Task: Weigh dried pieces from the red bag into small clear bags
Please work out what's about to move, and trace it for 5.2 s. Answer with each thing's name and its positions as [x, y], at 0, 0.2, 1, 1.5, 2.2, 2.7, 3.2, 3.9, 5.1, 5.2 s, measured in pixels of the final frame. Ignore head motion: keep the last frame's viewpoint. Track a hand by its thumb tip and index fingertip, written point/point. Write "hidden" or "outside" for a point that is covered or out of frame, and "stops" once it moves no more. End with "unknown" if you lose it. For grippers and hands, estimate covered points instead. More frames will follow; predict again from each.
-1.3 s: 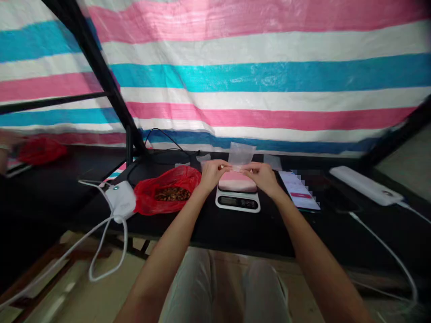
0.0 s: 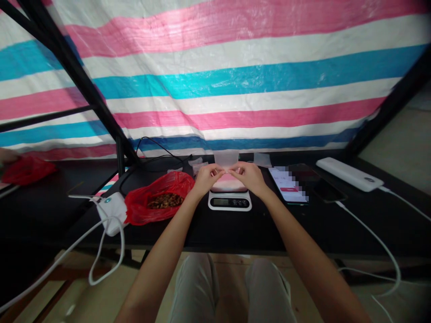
small clear zip bag: [226, 161] [227, 159] [226, 158] [263, 149] [261, 159] stops
small clear zip bag: [196, 163] [196, 163] [196, 163] [194, 163] [195, 165] [200, 156] [214, 164] [222, 174] [173, 180] [164, 186]
left hand: [226, 172]/[224, 173] [225, 172]/[223, 174] [223, 170]/[226, 172] [199, 168]/[199, 161] [190, 166]/[194, 166] [199, 154]/[199, 156] [216, 162]/[219, 166] [220, 168]/[218, 174] [150, 186]/[154, 184] [140, 191]/[143, 180]
right hand: [229, 171]/[229, 171] [229, 172]/[228, 171] [231, 167]/[231, 166] [270, 151]/[279, 149] [268, 158]/[271, 161] [225, 153]/[225, 154] [217, 168]/[214, 165] [221, 166]/[219, 168] [176, 184]/[177, 181] [169, 184]/[171, 183]

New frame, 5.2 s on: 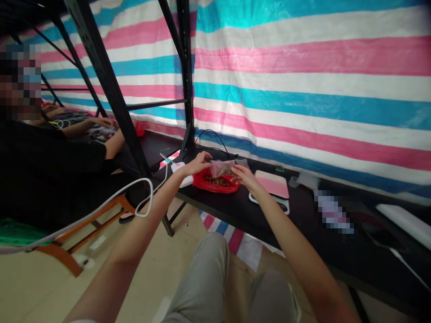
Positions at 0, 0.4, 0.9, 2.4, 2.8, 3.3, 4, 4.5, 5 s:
small clear zip bag: [223, 169] [219, 170] [213, 170] [218, 164] [218, 165] [223, 161] [243, 159] [285, 159] [284, 159]
left hand: [212, 165]/[212, 159] [207, 170]/[205, 170] [209, 164]/[208, 163] [210, 164]/[211, 165] [211, 164]/[212, 165] [219, 162]/[219, 159] [249, 152]/[247, 146] [277, 163]/[275, 162] [271, 165]/[271, 166]
right hand: [231, 168]/[229, 168] [224, 168]/[224, 165] [218, 164]/[216, 162] [224, 164]/[225, 159] [222, 169]/[223, 169] [226, 170]/[226, 171] [247, 169]/[246, 171] [287, 168]/[283, 170] [286, 170]/[282, 172]

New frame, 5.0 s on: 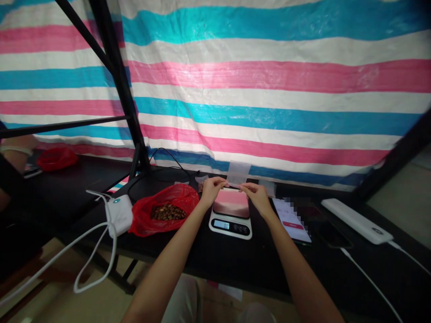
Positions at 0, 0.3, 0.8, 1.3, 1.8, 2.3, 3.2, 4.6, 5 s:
small clear zip bag: [238, 174] [237, 175] [236, 174] [236, 175] [238, 175] [243, 181] [236, 177] [229, 185] [236, 202]
left hand: [227, 182]/[228, 183] [226, 182]/[227, 184] [226, 181]/[226, 183] [229, 184]/[228, 185] [229, 185]/[231, 189] [236, 189]/[235, 191] [235, 190]/[234, 193] [231, 184]/[232, 184] [246, 203]/[248, 197]
right hand: [241, 186]/[238, 187] [241, 186]/[238, 187] [241, 185]/[240, 188] [241, 186]/[240, 188] [240, 187]/[239, 189] [237, 189]/[236, 191] [236, 190]/[235, 192] [238, 187]/[238, 193] [235, 188]/[228, 189]

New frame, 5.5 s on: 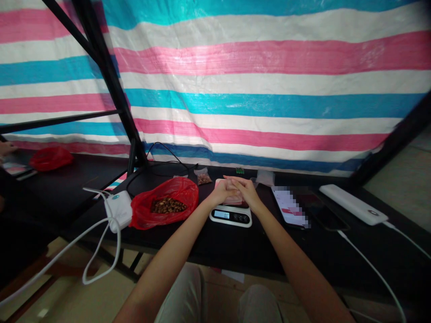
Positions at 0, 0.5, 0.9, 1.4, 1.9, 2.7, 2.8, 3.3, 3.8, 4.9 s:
small clear zip bag: [233, 192] [233, 192] [234, 193] [239, 188] [240, 191] [238, 192] [236, 188] [239, 183] [235, 167] [266, 176]
left hand: [244, 194]/[243, 189] [243, 194]/[242, 189] [243, 195]/[242, 192] [246, 198]/[246, 194] [248, 201]/[247, 199] [243, 190]/[246, 193] [242, 187]/[243, 190] [240, 189]/[243, 193] [227, 173]/[231, 178] [208, 180]/[200, 171]
right hand: [231, 180]/[224, 177] [231, 180]/[225, 178] [231, 180]/[225, 180] [244, 171]/[233, 172] [237, 177]/[235, 176] [238, 176]/[233, 177] [238, 177]/[234, 177] [245, 174]/[245, 176] [262, 160]/[257, 164] [273, 174]/[277, 173]

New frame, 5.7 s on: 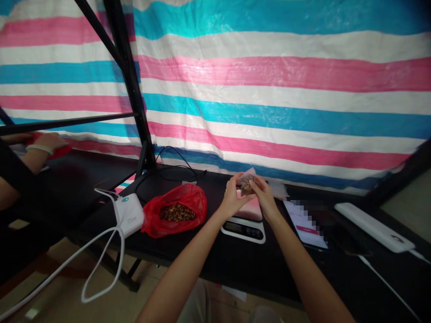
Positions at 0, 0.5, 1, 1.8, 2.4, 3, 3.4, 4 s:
small clear zip bag: [246, 183] [251, 198] [248, 203] [250, 199] [242, 199] [191, 197] [173, 197] [166, 200]
left hand: [253, 195]/[242, 174] [250, 203]/[246, 202] [250, 198]/[245, 201] [245, 189]/[242, 194] [235, 190]/[237, 193] [173, 197]/[180, 198] [166, 201]/[168, 194] [163, 198]/[165, 191]
right hand: [249, 181]/[247, 174] [250, 192]/[251, 179] [244, 193]/[251, 203] [249, 189]/[251, 199] [248, 187]/[249, 178] [201, 195]/[202, 188] [177, 193]/[176, 184] [170, 191]/[168, 181]

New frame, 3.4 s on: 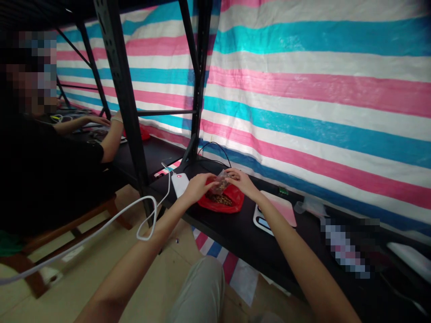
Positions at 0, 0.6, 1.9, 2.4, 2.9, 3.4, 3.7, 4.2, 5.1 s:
small clear zip bag: [222, 182] [216, 183] [221, 185] [218, 184] [214, 184] [216, 183] [217, 180] [219, 180] [240, 180]
left hand: [218, 183]/[217, 179] [214, 181]/[215, 176] [223, 175]/[222, 174] [219, 175]/[217, 176] [211, 189]/[206, 188] [212, 183]/[209, 182] [207, 187]/[207, 186] [210, 184]/[207, 184] [207, 209]/[207, 210]
right hand: [226, 179]/[224, 172] [222, 176]/[220, 169] [226, 187]/[227, 185] [217, 191]/[221, 186] [221, 184]/[221, 189] [219, 186]/[219, 189] [220, 185]/[221, 188] [221, 186]/[221, 190] [243, 190]/[241, 191]

